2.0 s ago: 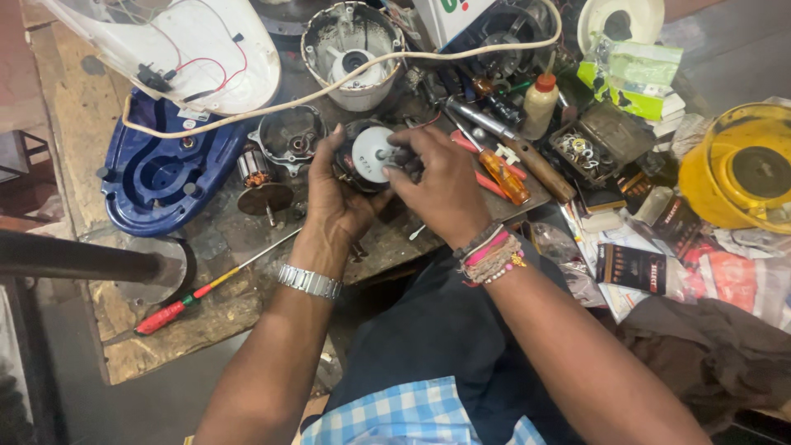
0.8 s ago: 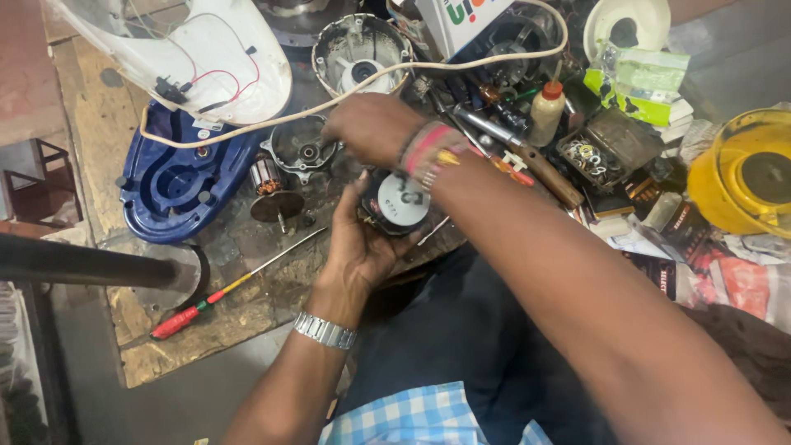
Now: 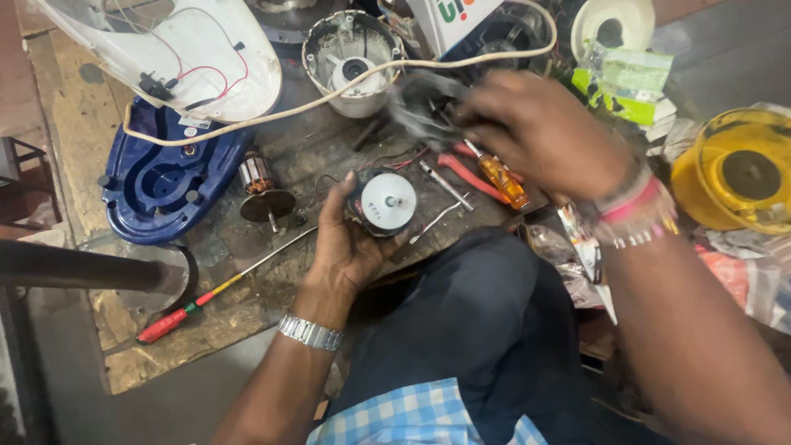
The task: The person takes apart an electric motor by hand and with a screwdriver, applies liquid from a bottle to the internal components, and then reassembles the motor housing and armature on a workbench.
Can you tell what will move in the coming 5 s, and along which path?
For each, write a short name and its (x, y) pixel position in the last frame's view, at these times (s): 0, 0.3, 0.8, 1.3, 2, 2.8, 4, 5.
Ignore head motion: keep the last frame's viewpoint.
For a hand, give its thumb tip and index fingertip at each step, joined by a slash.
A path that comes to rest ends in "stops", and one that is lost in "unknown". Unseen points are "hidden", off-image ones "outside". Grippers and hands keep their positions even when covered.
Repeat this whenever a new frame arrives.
electric motor with white fan disc: (384, 203) (370, 185) (360, 173) stops
grey metal motor end bracket: (429, 109) (469, 178) (473, 185) stops
oil bottle with red nozzle: (534, 116) (534, 116) (533, 105) (470, 158) (440, 218) (453, 165) (493, 156) (478, 153)
left hand: (346, 176)/(380, 178) (333, 161)/(368, 166) (319, 153)/(365, 157) stops
right hand: (479, 141)/(470, 120) (493, 213)/(480, 193) (520, 120)/(549, 96) (538, 111)/(545, 79) (465, 204)/(460, 190) (457, 191)/(452, 147) (484, 180)/(494, 125) (471, 175)/(485, 122)

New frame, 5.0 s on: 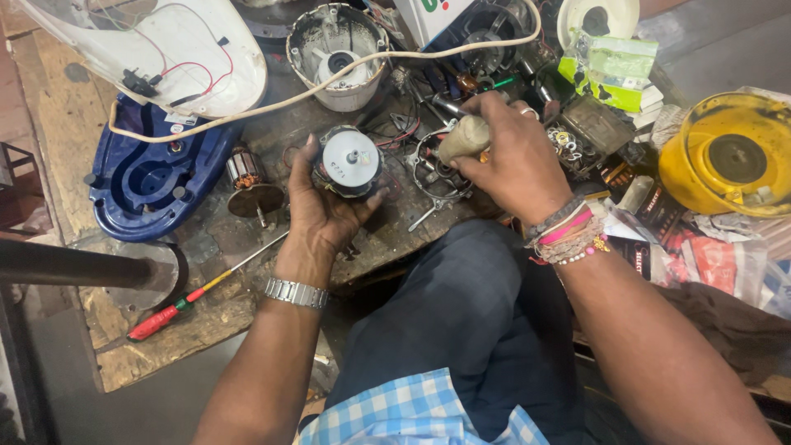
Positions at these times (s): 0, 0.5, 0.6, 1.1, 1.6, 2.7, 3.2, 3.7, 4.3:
oil bottle with red nozzle: (462, 140) (473, 142) (474, 140) (478, 139) (471, 137) (508, 122) (593, 85) (525, 94) (523, 101)
right hand: (458, 163)/(471, 108) (462, 168)/(479, 112) (465, 167)/(481, 112) (468, 163)/(485, 110) (459, 159)/(481, 111) (494, 143)/(526, 78) (606, 92)/(634, 73) (534, 102)/(537, 64) (495, 178)/(505, 177)

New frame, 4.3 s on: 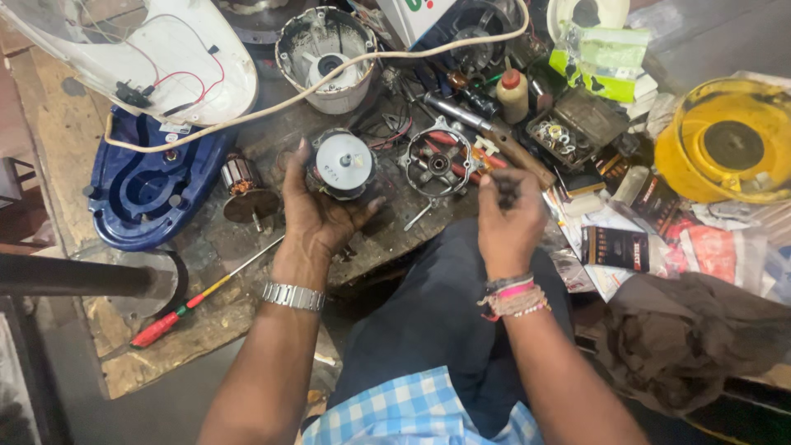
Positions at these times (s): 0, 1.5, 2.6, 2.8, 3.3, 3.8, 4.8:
electric motor with white fan disc: (342, 164) (342, 164) (346, 164) (350, 165) (368, 183) (371, 184) (366, 188)
grey metal motor end bracket: (438, 162) (438, 162) (438, 162) (443, 171) (376, 151) (374, 172) (365, 185)
left hand: (299, 145)/(348, 151) (299, 146)/(352, 152) (303, 147)/(357, 153) (308, 145)/(359, 152) (328, 158)/(371, 162) (326, 158)/(372, 158) (321, 163)/(372, 159)
right hand: (487, 176)/(497, 175) (468, 171)/(488, 157) (461, 160)/(478, 157) (460, 174)/(466, 166) (405, 206)/(411, 189) (400, 223)/(401, 204) (357, 225)/(394, 145)

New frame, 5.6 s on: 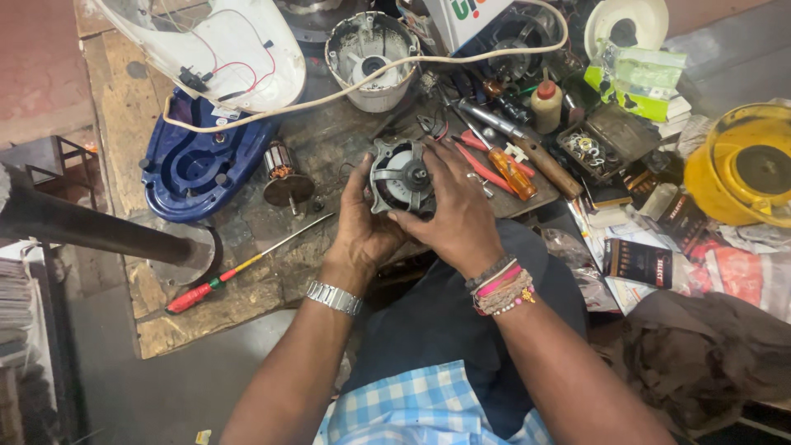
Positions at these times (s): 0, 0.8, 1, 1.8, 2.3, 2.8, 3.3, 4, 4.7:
electric motor with white fan disc: (400, 180) (393, 151) (401, 154) (395, 167) (425, 183) (412, 187) (403, 187) (417, 185) (403, 171)
grey metal motor end bracket: (405, 177) (432, 163) (445, 173) (433, 184) (430, 176) (413, 179) (401, 183) (416, 180) (441, 190)
left hand: (366, 156)/(402, 153) (397, 179)/(380, 148) (413, 181)/(373, 144) (395, 173)/(377, 150) (382, 170)/(425, 161) (382, 175)/(421, 163) (365, 185)/(414, 167) (388, 170)/(430, 167) (412, 180)/(386, 151)
right hand: (396, 215)/(425, 146) (428, 209)/(455, 145) (448, 202)/(460, 158) (446, 213)/(458, 164) (410, 222)/(457, 126) (391, 230)/(424, 138) (382, 233)/(408, 145) (410, 219)/(419, 138) (413, 220)/(453, 144)

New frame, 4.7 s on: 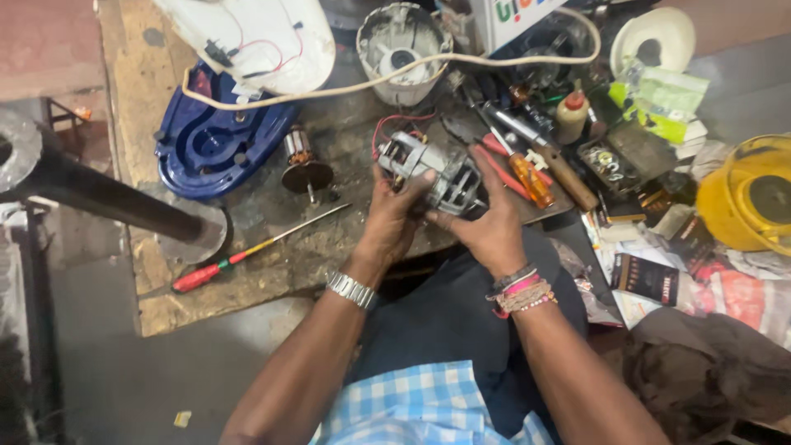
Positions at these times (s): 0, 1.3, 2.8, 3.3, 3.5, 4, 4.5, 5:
grey metal motor end bracket: (459, 188) (455, 188) (456, 188) (455, 188) (455, 188) (452, 187) (451, 185) (433, 165)
left hand: (431, 176)/(404, 145) (434, 197)/(394, 152) (435, 197)/(393, 156) (434, 199)/(393, 157) (435, 198)/(393, 155) (433, 196)/(390, 154) (432, 194)/(391, 153) (397, 161)/(426, 156)
right hand: (428, 216)/(475, 144) (429, 225)/(464, 151) (429, 226)/(463, 153) (428, 227)/(463, 153) (430, 227)/(464, 154) (626, 183)/(548, 145) (623, 184)/(544, 148) (454, 203)/(465, 144)

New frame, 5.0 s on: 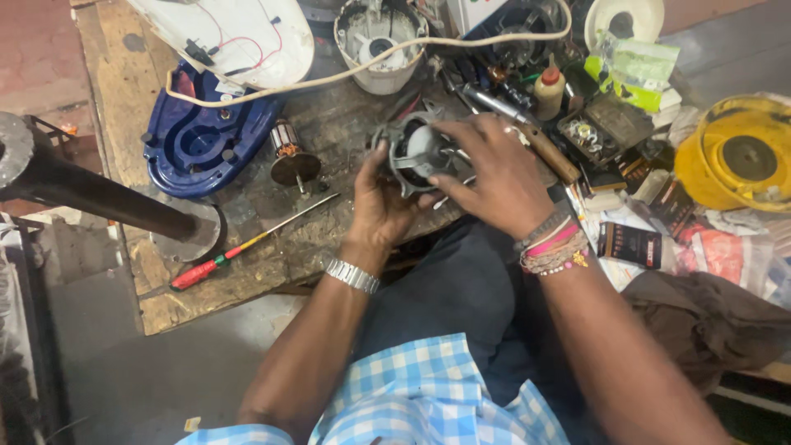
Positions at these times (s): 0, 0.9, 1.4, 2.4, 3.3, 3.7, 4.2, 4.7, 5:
electric motor with white fan disc: (414, 157) (402, 148) (395, 150) (401, 150) (403, 150) stops
grey metal motor end bracket: (415, 150) (406, 111) (464, 154) (475, 149) stops
left hand: (381, 149)/(409, 143) (362, 141)/(414, 141) (354, 141)/(405, 141) (359, 140)/(408, 140) (361, 137)/(411, 138) stops
right hand: (438, 185)/(443, 126) (417, 123)/(422, 88) (474, 163)/(460, 135) (599, 146)/(585, 135) (613, 147)/(612, 134) (614, 133)/(618, 123) (617, 133)/(609, 118) (608, 136)/(603, 117) (537, 109)/(535, 91)

